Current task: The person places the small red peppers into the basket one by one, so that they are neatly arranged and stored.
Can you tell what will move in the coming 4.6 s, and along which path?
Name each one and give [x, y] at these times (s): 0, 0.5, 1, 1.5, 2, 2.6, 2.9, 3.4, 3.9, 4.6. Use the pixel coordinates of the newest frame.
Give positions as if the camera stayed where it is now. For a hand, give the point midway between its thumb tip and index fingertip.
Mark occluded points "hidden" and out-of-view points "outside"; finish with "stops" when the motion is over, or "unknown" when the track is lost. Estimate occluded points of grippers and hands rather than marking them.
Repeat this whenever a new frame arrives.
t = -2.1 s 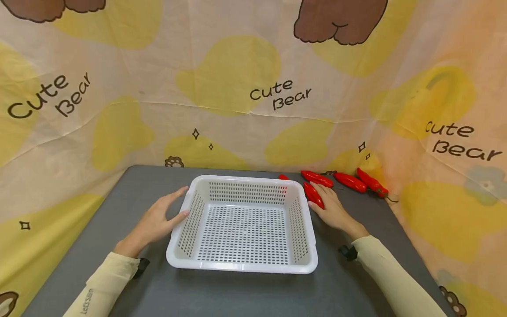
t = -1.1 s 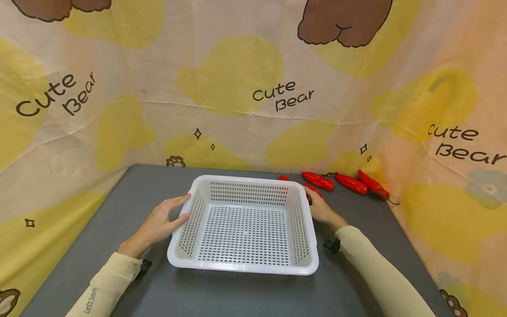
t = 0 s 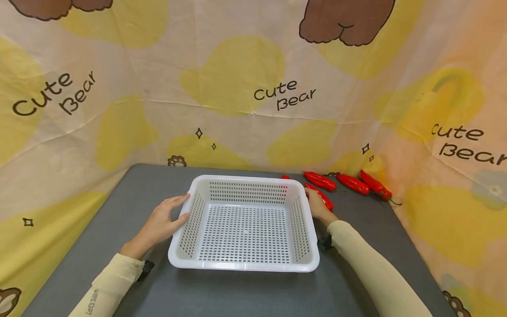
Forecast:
small red pepper: [287, 179] [287, 179] [290, 184] [297, 182] [307, 181] [319, 172] [317, 169] [308, 164] [293, 170] [275, 178]
right hand: [296, 197] [298, 197] [304, 191] [307, 186] [316, 176] [331, 159] [332, 154] [326, 147] [308, 150] [287, 155]

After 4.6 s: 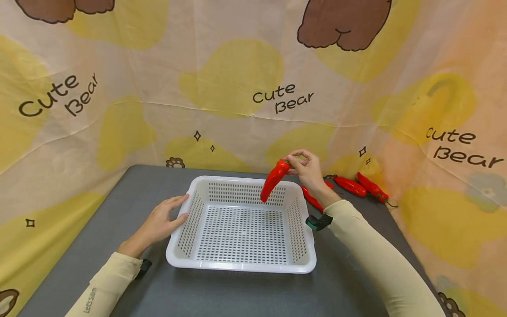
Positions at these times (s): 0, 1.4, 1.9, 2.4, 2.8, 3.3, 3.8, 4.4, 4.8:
small red pepper: [273, 179] [226, 209] [216, 230] [211, 238] stops
right hand: [284, 157] [230, 184] [213, 206] [208, 216] [209, 217] [216, 212] [225, 204] [246, 190] [268, 183]

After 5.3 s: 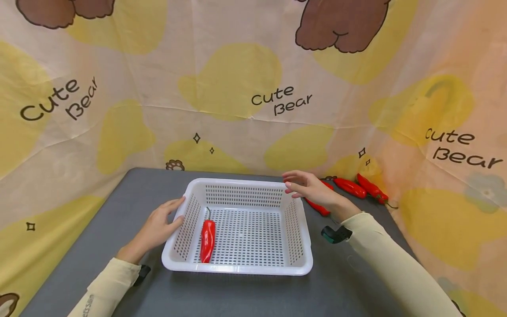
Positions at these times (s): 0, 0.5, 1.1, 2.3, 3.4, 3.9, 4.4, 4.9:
small red pepper: [318, 207] [318, 207] [316, 201] [328, 192] [308, 176] [279, 177] [254, 182] [233, 207]
right hand: [281, 182] [300, 181] [322, 201] [337, 182] [315, 158] [280, 160] [252, 165] [226, 192]

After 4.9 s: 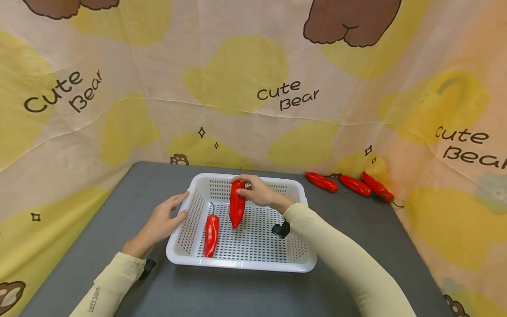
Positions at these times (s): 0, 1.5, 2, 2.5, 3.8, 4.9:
small red pepper: [237, 203] [215, 234] stops
right hand: [230, 188] [212, 222] [212, 222] [217, 213] [274, 180] [329, 186]

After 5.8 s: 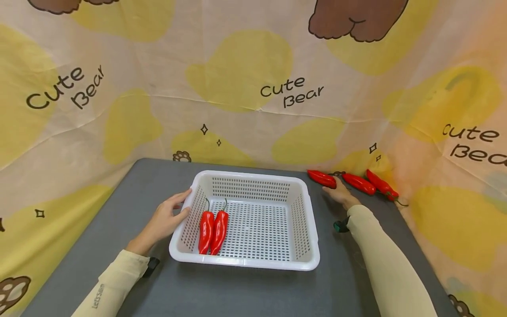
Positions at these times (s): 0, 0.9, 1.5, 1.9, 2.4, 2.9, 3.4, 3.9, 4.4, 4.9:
small red pepper: [322, 179] [326, 189] [332, 175] [322, 167] [295, 167] [264, 177] [245, 177] [241, 201] [237, 221] [235, 224]
right hand: [328, 182] [328, 181] [335, 168] [321, 158] [294, 156] [259, 165] [240, 167] [234, 190] [231, 209] [232, 214]

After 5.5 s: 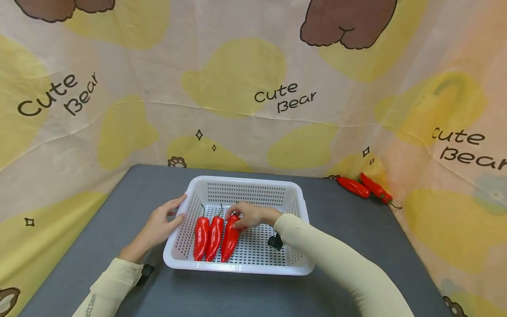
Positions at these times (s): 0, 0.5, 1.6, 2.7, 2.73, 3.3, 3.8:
right hand: [227, 226] [225, 227] [235, 211] [293, 181] [295, 181] [331, 186] [346, 189]

